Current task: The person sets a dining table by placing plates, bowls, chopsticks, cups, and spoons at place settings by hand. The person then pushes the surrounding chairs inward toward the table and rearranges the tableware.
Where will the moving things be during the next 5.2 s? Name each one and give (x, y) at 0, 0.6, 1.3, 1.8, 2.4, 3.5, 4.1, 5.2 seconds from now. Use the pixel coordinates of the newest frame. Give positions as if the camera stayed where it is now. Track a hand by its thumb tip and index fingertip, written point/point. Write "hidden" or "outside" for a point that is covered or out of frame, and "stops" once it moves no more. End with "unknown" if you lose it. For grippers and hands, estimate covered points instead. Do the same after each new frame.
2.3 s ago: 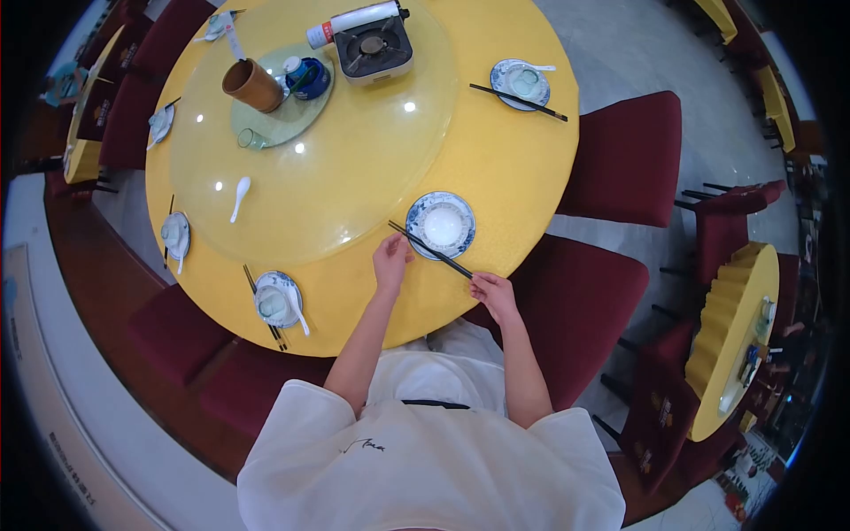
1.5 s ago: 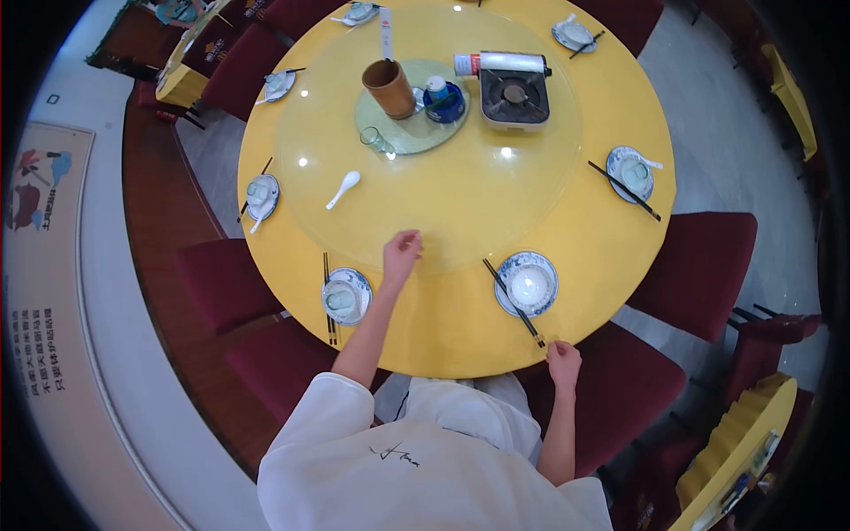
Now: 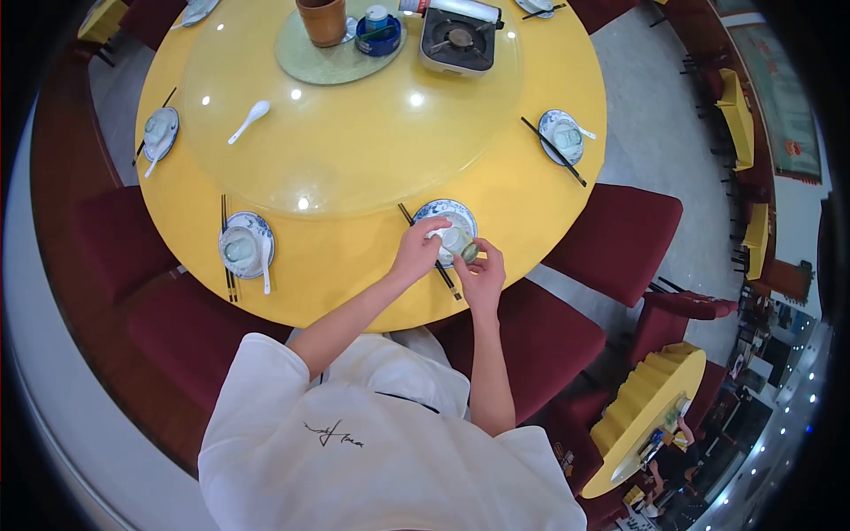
small clear glass cup: (464, 250) (449, 240) stops
white ceramic spoon: (250, 121) (250, 121) (250, 121) (262, 111) (382, 246) (475, 229) (473, 227) (482, 237)
maroon covered chair: (538, 348) (538, 348) (538, 348) (538, 348) (538, 348) (538, 348) (538, 348) (509, 363)
left hand: (439, 235)/(447, 225) (434, 230)/(448, 227) (335, 176)/(338, 167) (263, 118)/(257, 99) (384, 240)/(380, 212) (305, 356)/(302, 356) (310, 343)/(311, 344) (347, 360)/(348, 357)
right hand: (456, 258)/(474, 240) (445, 248)/(458, 229) (443, 245)/(458, 226) (347, 269)/(352, 257) (378, 279)/(386, 264) (482, 239)/(480, 234) (478, 232)/(481, 226) (540, 383)/(577, 376)

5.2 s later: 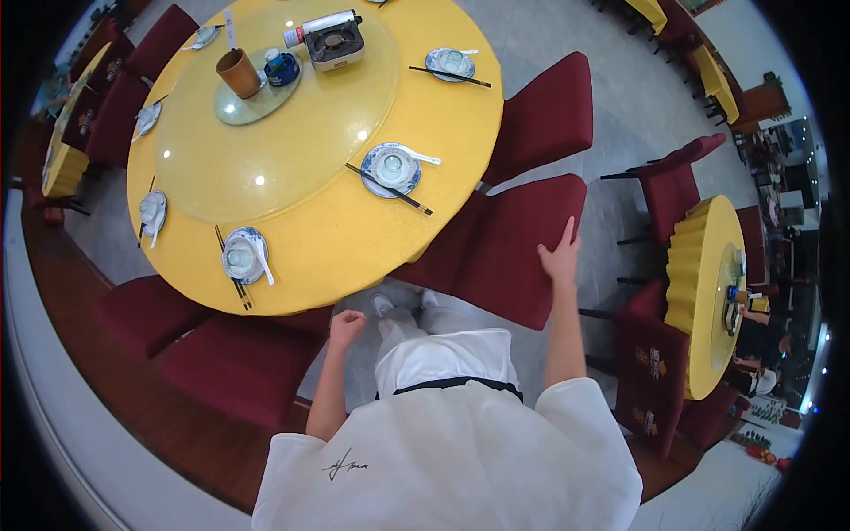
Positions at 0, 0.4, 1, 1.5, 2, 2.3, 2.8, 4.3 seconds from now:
left hand: (363, 318)/(363, 317) (513, 308)/(503, 289) (561, 294)/(545, 269) (563, 279)/(540, 258) (570, 250)/(550, 232) (570, 251)/(552, 236) (581, 258)/(571, 252) (614, 220)/(593, 206)
right hand: (543, 245)/(572, 218) (549, 249)/(568, 225) (575, 264)/(576, 234) (574, 218)/(553, 208) (569, 232)/(552, 225) (573, 225)/(557, 220) (585, 230)/(571, 232) (622, 154)/(612, 143)

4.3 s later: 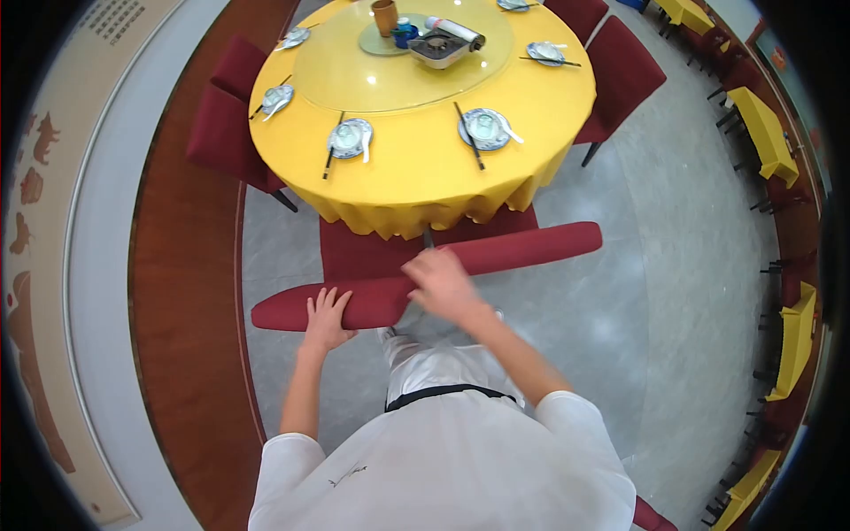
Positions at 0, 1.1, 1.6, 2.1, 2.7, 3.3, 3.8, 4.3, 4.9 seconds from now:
maroon covered chair: (348, 285) (367, 282) stops
maroon covered chair: (505, 243) (506, 259) (519, 280) (522, 282) (550, 275) (562, 260) (547, 246) stops
maroon covered chair: (620, 80) (620, 80) (620, 80) (620, 80) (620, 80) (620, 80) (620, 80) (617, 60) (617, 64)
left hand: (355, 332)/(350, 289) (492, 292)/(502, 265) (513, 321)/(523, 289) (514, 316)/(524, 286) (603, 307)/(604, 271) (610, 291)/(609, 261) (624, 198)/(611, 197) (657, 58)/(644, 39) (648, 52)/(633, 45)
right hand: (416, 298)/(408, 266) (543, 280)/(537, 265) (561, 307)/(553, 290) (560, 309)/(549, 281) (628, 299)/(627, 272) (683, 237)/(678, 232) (693, 152)/(688, 148) (678, 72)/(672, 65) (638, 40)/(628, 36)

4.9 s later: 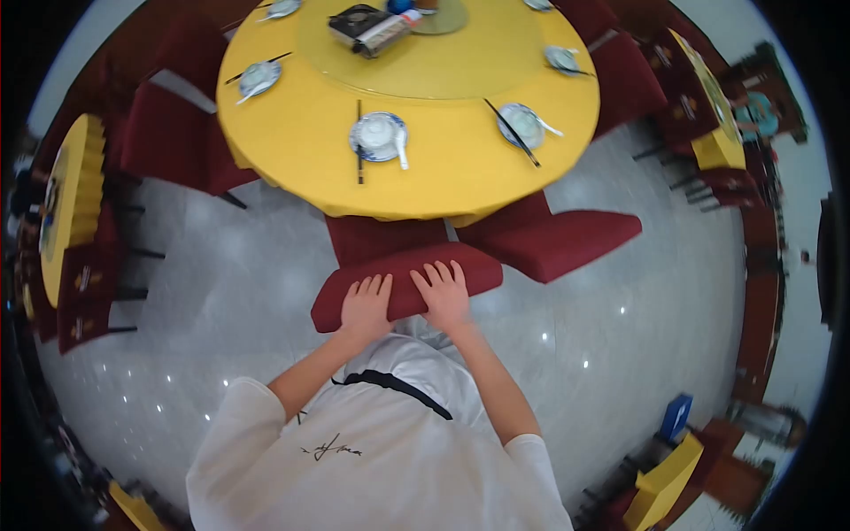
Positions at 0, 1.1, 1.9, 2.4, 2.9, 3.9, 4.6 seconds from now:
maroon covered chair: (401, 272) (390, 291) (387, 302) (387, 308) (402, 309) (409, 304) (409, 304)
maroon covered chair: (555, 239) (555, 239) (555, 239) (555, 239) (555, 239) (562, 233) (567, 257)
left hand: (388, 318)/(390, 276) (379, 352)/(385, 322) (372, 368)/(380, 341) (380, 373)/(380, 339) (472, 366)/(449, 330) (582, 266)/(582, 246) (591, 295)/(593, 268)
right hand: (425, 306)/(416, 272) (419, 339)/(412, 324) (412, 359)/(407, 347) (412, 367)/(403, 339) (546, 374)/(549, 356) (609, 249)/(599, 236) (612, 281)/(607, 266)

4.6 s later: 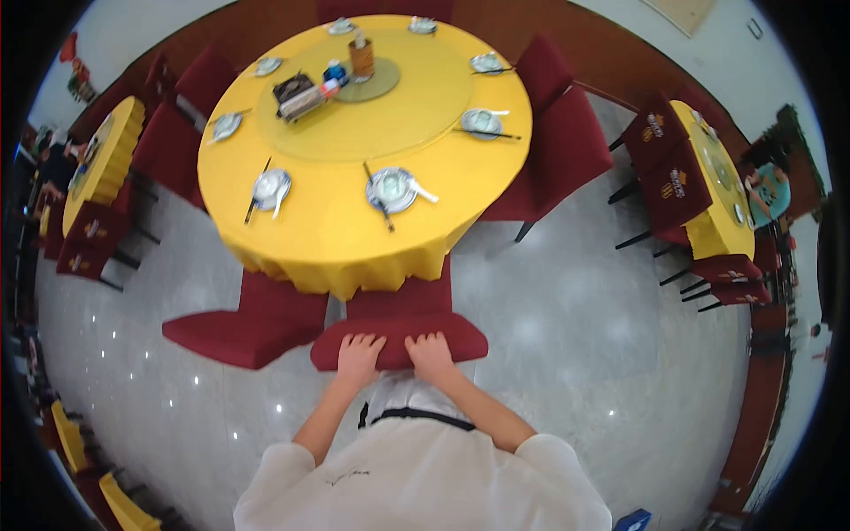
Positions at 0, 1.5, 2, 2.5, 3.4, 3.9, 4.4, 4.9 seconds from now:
maroon covered chair: (398, 328) (425, 306) stops
left hand: (377, 369)/(383, 340) (553, 226)/(543, 230) (607, 138)/(587, 127) (603, 135)/(585, 125) (602, 139)/(590, 130) (618, 146)/(607, 138) (601, 90)/(586, 89) (565, 62)/(556, 57)
right hand: (421, 364)/(414, 344) (645, 224)/(639, 220) (625, 133)/(616, 123) (594, 119)/(581, 118) (591, 113)/(582, 115) (608, 123)/(600, 125) (588, 72)/(581, 68) (557, 53)/(546, 44)

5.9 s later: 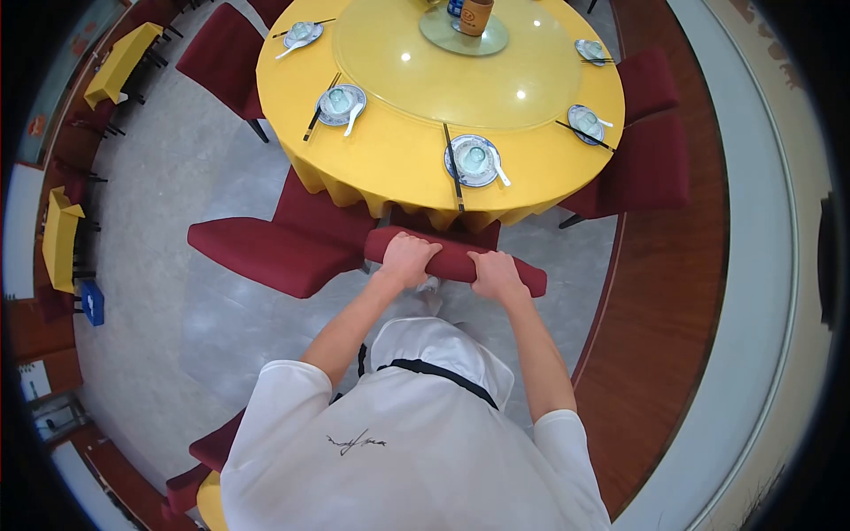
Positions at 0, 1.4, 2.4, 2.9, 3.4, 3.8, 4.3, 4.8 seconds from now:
maroon covered chair: (452, 255) (472, 281) (503, 286) (469, 287) (504, 260) stops
left hand: (420, 271)/(435, 252) (432, 323)/(450, 299) (438, 323)/(450, 297) (413, 311)/(414, 293) (644, 182)/(635, 175) (687, 178)/(670, 157) stops
right hand: (481, 281)/(472, 259) (484, 332)/(480, 307) (549, 334)/(543, 311) (606, 277)/(601, 273) (686, 200)/(684, 193) (684, 149)/(678, 136) (679, 150)/(671, 143) (683, 151)/(674, 143)

